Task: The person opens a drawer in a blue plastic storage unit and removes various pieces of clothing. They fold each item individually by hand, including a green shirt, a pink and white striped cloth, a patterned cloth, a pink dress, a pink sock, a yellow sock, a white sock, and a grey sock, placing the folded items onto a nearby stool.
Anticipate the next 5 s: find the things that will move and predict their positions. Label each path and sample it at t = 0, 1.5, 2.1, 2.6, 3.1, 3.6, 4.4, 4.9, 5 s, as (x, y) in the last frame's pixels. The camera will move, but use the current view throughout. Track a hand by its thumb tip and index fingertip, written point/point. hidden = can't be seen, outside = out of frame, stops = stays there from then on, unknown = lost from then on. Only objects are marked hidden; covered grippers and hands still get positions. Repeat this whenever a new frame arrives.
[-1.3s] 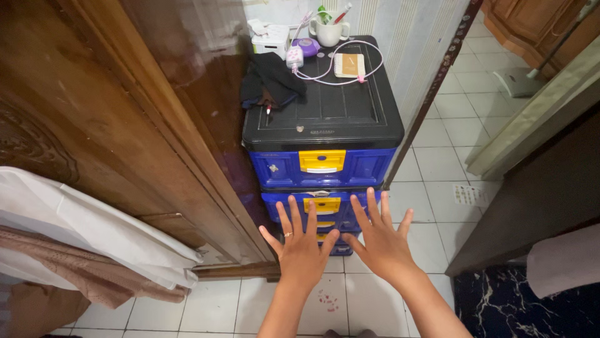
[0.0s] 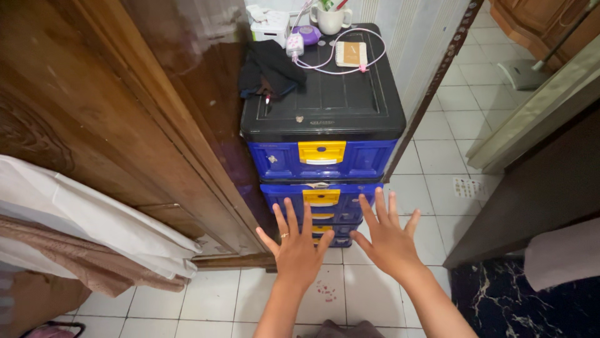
blue plastic drawer with yellow handle: (322, 217) (322, 217) (322, 217) (322, 217) (322, 217) (326, 214) (325, 239) (337, 244) (337, 246)
left hand: (332, 233)/(304, 204) (315, 260)/(292, 235) (311, 225)/(310, 192) (309, 229)/(319, 199) (307, 217)/(314, 194) (303, 197)/(305, 193) (269, 280)/(272, 276) (283, 289)/(281, 285) (281, 273)/(272, 270)
right hand: (352, 235)/(362, 195) (370, 244)/(374, 213) (358, 223)/(357, 191) (366, 253)/(365, 248) (333, 227)/(333, 223) (333, 219)/(334, 208) (357, 250)/(357, 254) stops

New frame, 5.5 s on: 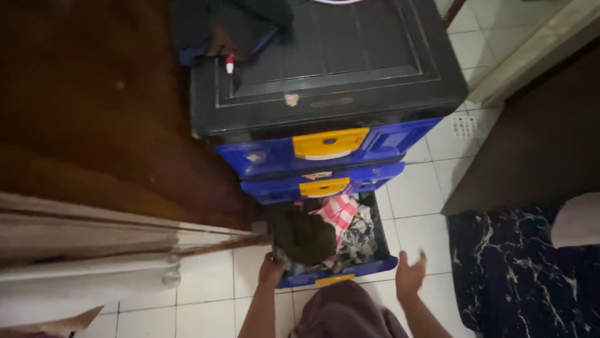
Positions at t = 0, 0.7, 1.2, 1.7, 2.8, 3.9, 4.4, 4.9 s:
blue plastic drawer with yellow handle: (329, 239) (330, 243) (337, 249) (342, 248) (339, 266) (333, 277) (338, 296) (320, 253)
left hand: (288, 251)/(273, 246) (281, 252)/(278, 238) (291, 267)/(282, 251) (301, 272)/(293, 254) (287, 280)/(282, 275) (272, 275)/(269, 273) (272, 273)/(263, 275) (282, 246)/(282, 224)
right hand: (399, 245)/(417, 245) (372, 234)/(377, 228) (381, 243)/(382, 231) (383, 234)/(386, 229) (389, 262)/(389, 255) (381, 269)/(383, 263) (402, 275)/(406, 271) (379, 256)/(383, 246)

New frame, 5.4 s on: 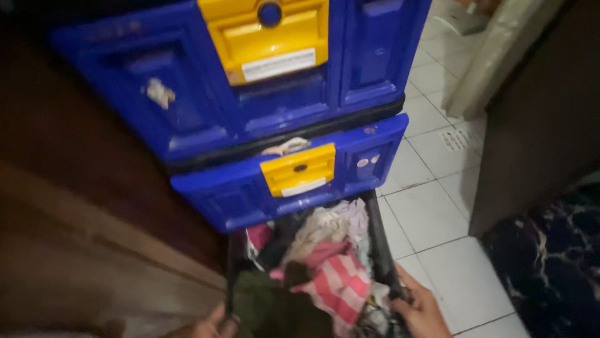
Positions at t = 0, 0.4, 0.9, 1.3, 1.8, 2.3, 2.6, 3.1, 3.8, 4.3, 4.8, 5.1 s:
blue plastic drawer with yellow handle: (314, 286) hidden hidden outside (511, 298) (540, 263) outside stops
dark green shirt: (279, 310) (279, 310) (279, 310) (279, 310) (279, 310) (279, 310) (456, 313) (578, 315) outside outside outside outside
left hand: (239, 311)/(236, 293) outside outside outside/(332, 334) (372, 336)/(366, 321) outside/(394, 322) outside (466, 259)/(503, 286) (567, 306)/(583, 280) outside outside outside
right hand: (392, 305)/(390, 263) (411, 312)/(392, 265) outside/(426, 314) outside outside/(482, 320) (485, 333)/(484, 321) outside/(440, 331) outside outside outside outside outside

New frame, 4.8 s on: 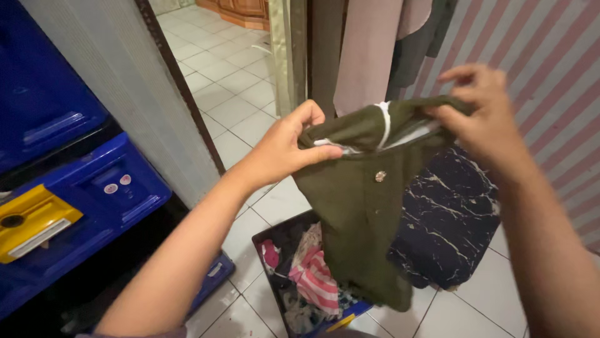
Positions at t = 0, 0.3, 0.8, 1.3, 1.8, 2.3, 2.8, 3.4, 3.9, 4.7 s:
dark green shirt: (366, 192) (348, 190) (354, 196) (344, 196) (383, 210) (330, 227) (344, 215) (361, 202) (376, 229) (329, 205)
left hand: (341, 151)/(319, 133) (306, 120)/(279, 120) (270, 138)/(271, 125) (270, 121)/(270, 120) (321, 212)/(337, 195) (342, 157)/(346, 146) (335, 208)/(331, 194) (326, 213)/(318, 197) (335, 228)/(327, 216) (234, 198)/(245, 189)
right hand: (437, 116)/(435, 117) (436, 143)/(437, 133) (478, 115)/(473, 109) (440, 113)/(437, 108) (475, 122)/(456, 121) (353, 176)/(350, 144) (358, 156)/(358, 151) (386, 146)/(384, 142) (421, 169)/(406, 174) (375, 171)/(373, 168)

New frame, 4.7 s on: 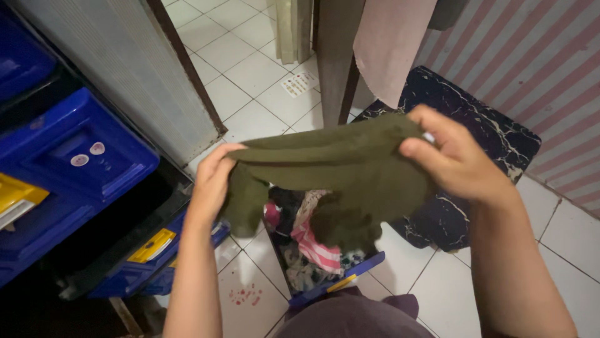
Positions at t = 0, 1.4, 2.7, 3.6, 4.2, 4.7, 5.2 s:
dark green shirt: (342, 178) (324, 282) (305, 237) (391, 237) (449, 182) (452, 177) (452, 177)
pink and white striped shirt: (317, 248) (317, 248) (317, 248) (317, 248) (317, 248) (317, 248) (329, 192)
left hand: (233, 163)/(245, 154) (307, 267)/(318, 278) (287, 206)/(305, 196) (315, 249)/(324, 251) (292, 258)/(299, 258) (292, 276)/(298, 274) (281, 293)/(287, 291)
right hand: (404, 145)/(400, 140) (352, 301)/(332, 267) (319, 272)/(314, 252) (406, 235)/(398, 233) (463, 207)/(466, 206) (334, 254)/(327, 246) (335, 237)/(334, 238)

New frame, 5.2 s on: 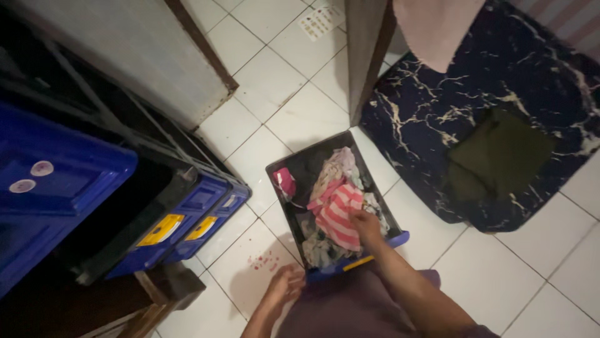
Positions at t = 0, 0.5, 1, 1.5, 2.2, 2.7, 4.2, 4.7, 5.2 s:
pink and white striped shirt: (339, 215) (346, 210) (341, 250) (373, 196) (369, 251) (446, 251) (378, 211) (368, 205) (364, 247)
left hand: (290, 270)/(296, 266) (310, 270)/(315, 266) (322, 215)/(334, 211) (352, 188)/(371, 173) (303, 194)/(279, 183) (397, 232)/(400, 193) (286, 157)/(294, 162) (366, 190)/(366, 163) (369, 202)/(378, 175)
right hand: (349, 215)/(349, 214) (356, 233)/(358, 223) (362, 297)/(355, 292) (409, 215)/(430, 180) (427, 253)/(415, 204) (478, 235)/(458, 194) (497, 128)/(492, 129) (407, 201)/(385, 186) (374, 227)/(383, 159)

